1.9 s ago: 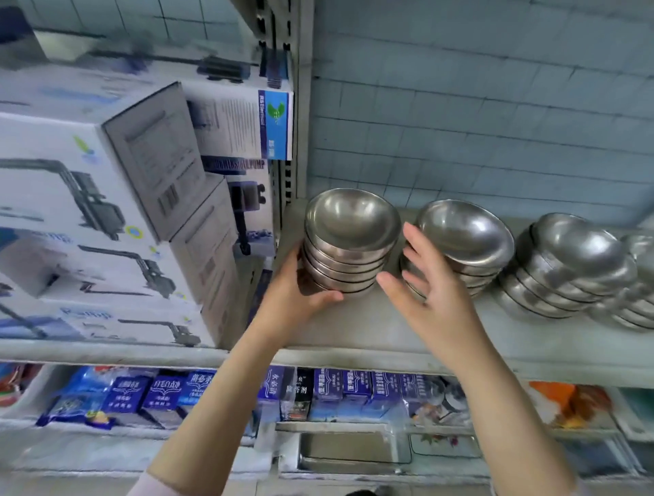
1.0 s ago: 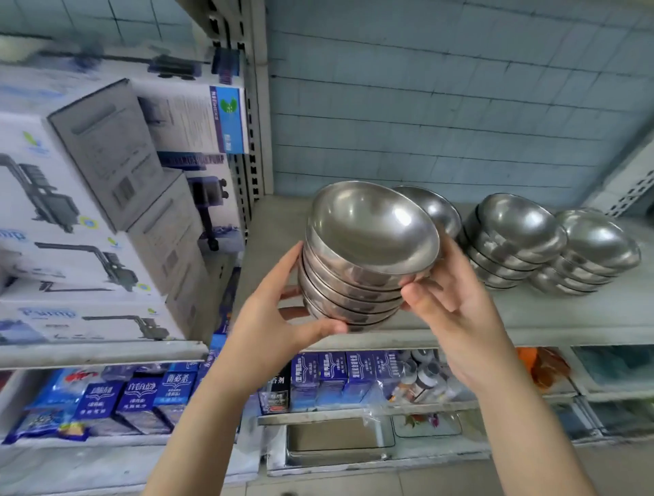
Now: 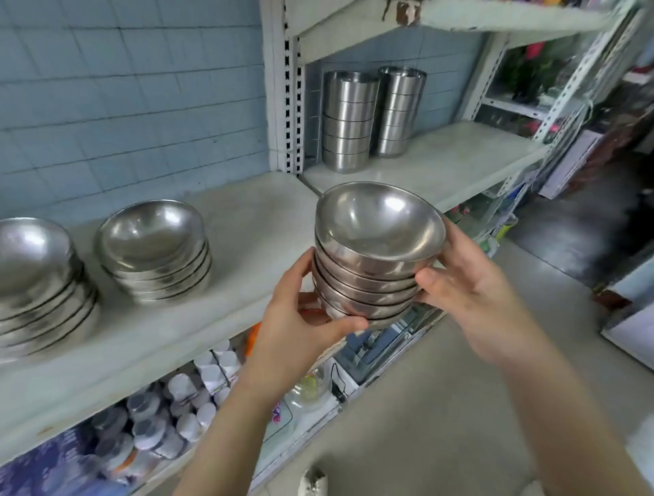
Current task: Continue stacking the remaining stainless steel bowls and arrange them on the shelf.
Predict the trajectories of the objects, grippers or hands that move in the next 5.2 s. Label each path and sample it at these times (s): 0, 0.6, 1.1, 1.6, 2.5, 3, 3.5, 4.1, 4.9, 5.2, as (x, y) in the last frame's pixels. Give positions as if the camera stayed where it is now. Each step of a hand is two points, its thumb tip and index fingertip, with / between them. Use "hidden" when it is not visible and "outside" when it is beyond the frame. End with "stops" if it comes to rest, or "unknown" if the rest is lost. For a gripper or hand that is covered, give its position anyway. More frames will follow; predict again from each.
stack of small steel bowls: (374, 254) (492, 167) (494, 135) (470, 129) (433, 113) stops
left hand: (364, 325)/(326, 248) (477, 218)/(445, 178) (491, 170)/(465, 145) (471, 161)/(441, 142) (437, 139)/(416, 129) (439, 136)/(406, 131) (476, 191)/(452, 182) (504, 348)/(469, 359) outside outside
right hand: (412, 272)/(417, 210) (520, 175)/(518, 143) (505, 146)/(500, 121) (485, 141)/(473, 124) (446, 119)/(431, 114) (440, 122)/(427, 115) (473, 164)/(460, 153) (451, 270)/(416, 254) outside outside

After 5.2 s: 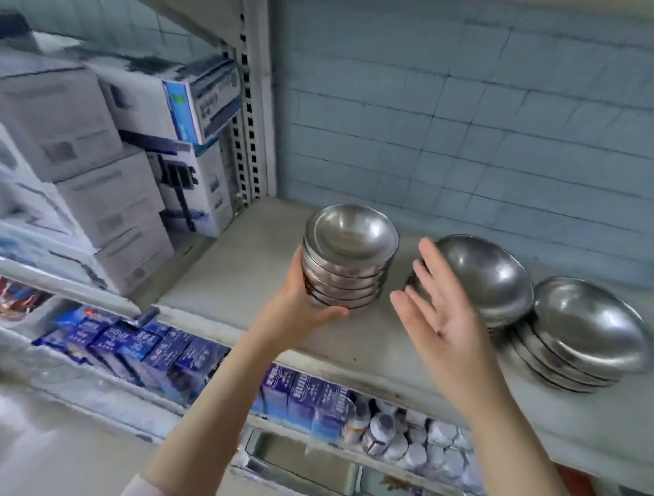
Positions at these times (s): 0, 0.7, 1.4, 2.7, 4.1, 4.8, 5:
stack of small steel bowls: (347, 255) (317, 281) outside hidden outside outside outside
left hand: (351, 317)/(308, 251) (302, 353)/(303, 275) outside unknown
right hand: (396, 301)/(421, 236) (336, 315)/(383, 264) unknown

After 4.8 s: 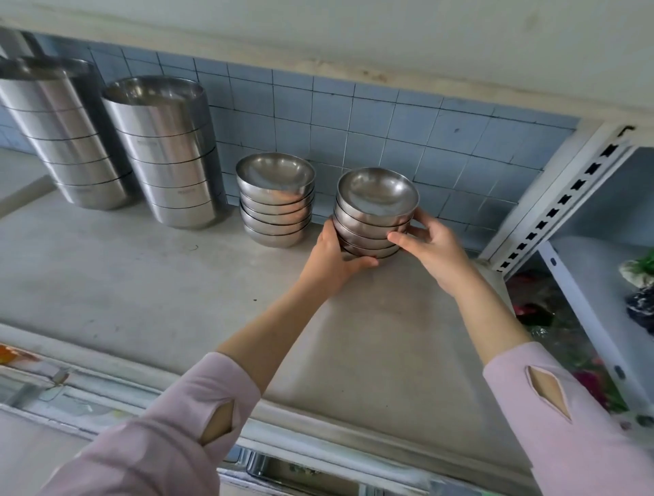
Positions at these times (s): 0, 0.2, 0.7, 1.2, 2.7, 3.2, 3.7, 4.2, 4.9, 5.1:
left hand: (377, 262)/(342, 227) (373, 262)/(344, 221) (367, 262)/(351, 226) (369, 264)/(348, 225) outside outside outside outside outside outside
right hand: (385, 235)/(391, 213) (385, 237)/(395, 208) (382, 242)/(396, 208) (384, 242)/(397, 214) outside outside outside outside outside outside

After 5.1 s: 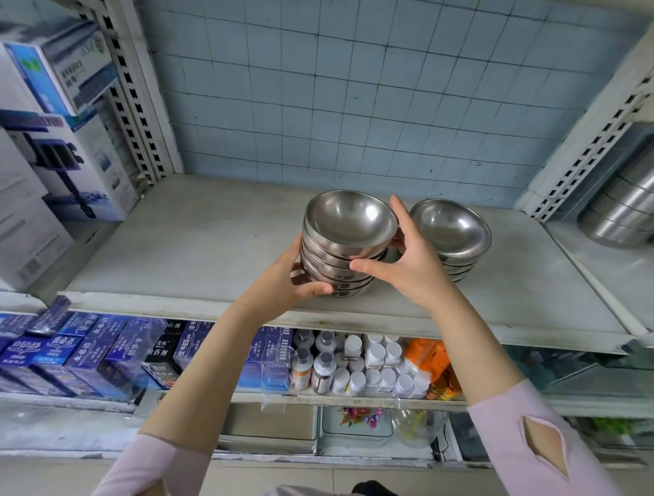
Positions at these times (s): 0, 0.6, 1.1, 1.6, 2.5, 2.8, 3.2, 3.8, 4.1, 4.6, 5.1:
stack of small steel bowls: (346, 241) (344, 242) (344, 242) (416, 281) outside outside outside outside outside outside outside
left hand: (331, 289)/(317, 238) (332, 290)/(318, 243) (333, 289)/(315, 242) (403, 350)/(366, 278) outside outside outside outside outside outside outside
right hand: (349, 262)/(391, 193) (355, 257)/(384, 201) (360, 268)/(369, 234) (465, 307)/(470, 252) outside outside outside outside outside outside outside

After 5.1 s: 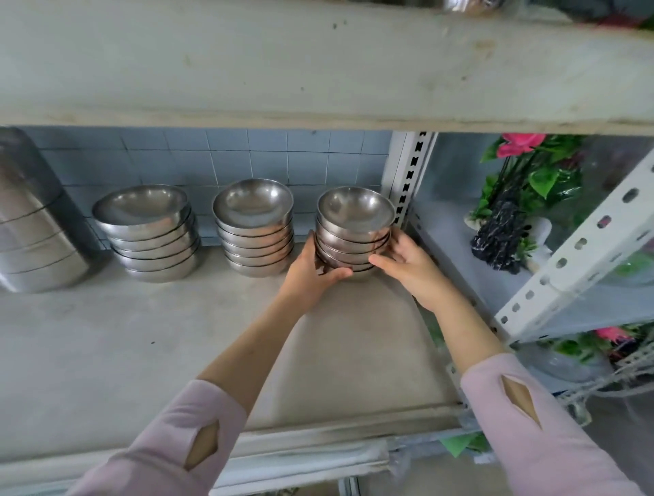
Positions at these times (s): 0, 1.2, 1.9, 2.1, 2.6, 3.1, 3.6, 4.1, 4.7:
left hand: (352, 274)/(327, 235) (342, 272)/(306, 244) outside unknown
right hand: (370, 261)/(373, 232) (372, 256)/(394, 225) outside outside outside outside outside outside unknown

